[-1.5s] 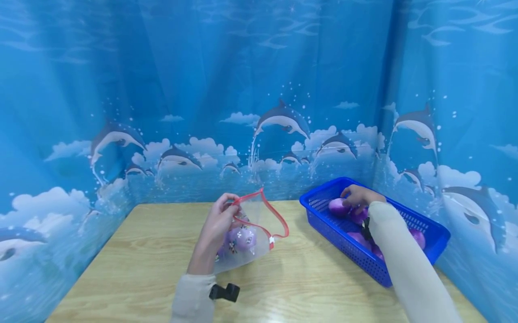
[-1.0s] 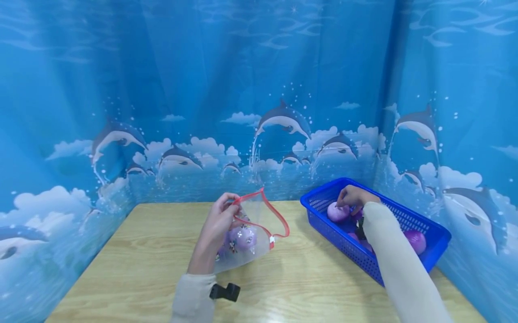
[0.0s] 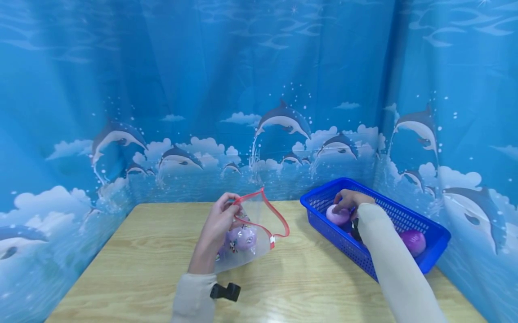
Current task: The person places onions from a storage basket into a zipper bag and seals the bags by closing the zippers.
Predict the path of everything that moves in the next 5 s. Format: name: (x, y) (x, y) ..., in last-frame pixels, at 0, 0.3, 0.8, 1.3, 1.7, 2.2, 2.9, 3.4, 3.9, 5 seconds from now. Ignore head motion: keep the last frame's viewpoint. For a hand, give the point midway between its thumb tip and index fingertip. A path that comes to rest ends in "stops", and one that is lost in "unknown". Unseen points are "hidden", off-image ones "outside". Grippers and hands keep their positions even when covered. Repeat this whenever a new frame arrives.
purple onion with white patch: (338, 214) (338, 215) (338, 211) (336, 207) (329, 201) (320, 198) (309, 198) (302, 199) (297, 200) (283, 206)
right hand: (333, 208) (334, 210) (333, 207) (330, 200) (324, 194) (315, 191) (303, 192) (296, 193) (290, 196) (275, 201)

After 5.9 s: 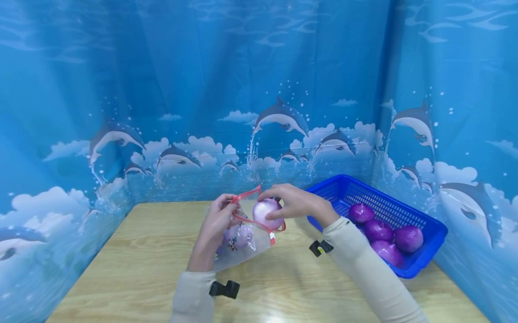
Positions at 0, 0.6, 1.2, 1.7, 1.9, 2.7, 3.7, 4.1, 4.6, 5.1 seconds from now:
purple onion with white patch: (268, 214) (263, 217) (253, 225) (251, 233) stops
right hand: (261, 211) (260, 211) (260, 213) (257, 222) (257, 224) (275, 207) (333, 197) (347, 203) (352, 210) (350, 214)

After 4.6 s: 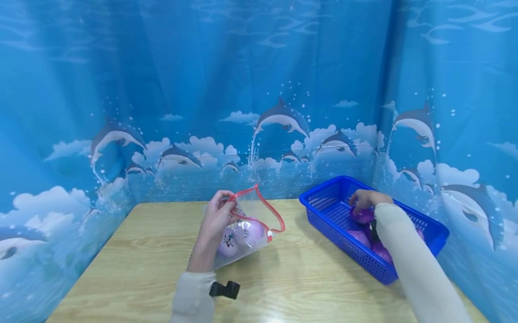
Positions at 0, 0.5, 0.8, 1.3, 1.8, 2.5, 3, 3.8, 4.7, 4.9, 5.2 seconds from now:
purple onion: (363, 214) (358, 214) (358, 215) (357, 209) (352, 203) (341, 198) (336, 197) (331, 194) (317, 193) (312, 192) (306, 193)
right hand: (353, 211) (351, 215) (349, 216) (347, 208) (342, 202) (331, 195) (328, 192) (323, 191) (309, 189) (304, 189) (297, 190)

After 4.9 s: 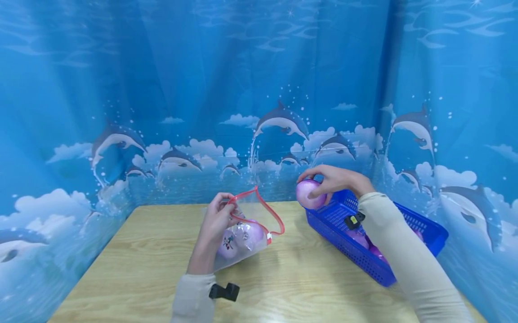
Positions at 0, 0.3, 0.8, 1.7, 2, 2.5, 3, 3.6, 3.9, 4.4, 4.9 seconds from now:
purple onion: (311, 194) (305, 194) (296, 196) (279, 204) (278, 205) (273, 206) (269, 209) (264, 211) (260, 211) (256, 210) (253, 208)
right hand: (303, 191) (296, 192) (288, 194) (271, 201) (269, 202) (264, 204) (262, 206) (258, 207) (254, 207) (251, 205) (250, 206)

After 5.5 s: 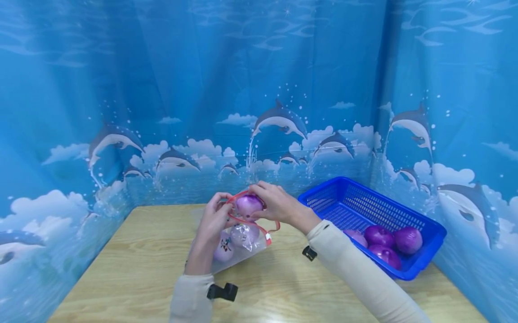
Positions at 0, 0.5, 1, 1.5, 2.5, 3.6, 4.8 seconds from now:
clear zipper bag with red zip: (240, 232) (240, 232) (240, 232) (239, 233) (240, 233) (239, 238) (235, 245)
purple onion with white patch: (245, 236) (245, 238) (244, 239) (243, 239) (242, 241) (241, 247) (241, 256)
purple onion: (249, 207) (245, 210) (241, 213) (240, 215) (240, 217) (242, 221) (245, 229)
left hand: (233, 203) (232, 202) (232, 202) (232, 202) (232, 202) (235, 205) (244, 213)
right hand: (248, 207) (249, 211) (249, 217) (249, 219) (263, 210) (288, 208) (297, 213)

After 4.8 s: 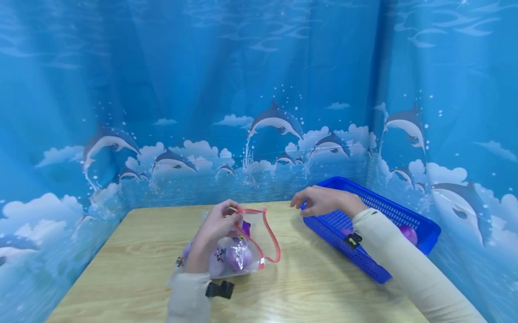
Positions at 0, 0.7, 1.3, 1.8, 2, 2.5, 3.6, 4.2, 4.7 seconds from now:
pale purple onion: (350, 237) (350, 237) (350, 237) (350, 237) (350, 237) (353, 235) (345, 223) (343, 216) (337, 207)
right hand: (293, 213) (308, 214) (332, 220) (341, 232) (341, 232) (342, 234) (335, 221) (331, 217) (325, 206)

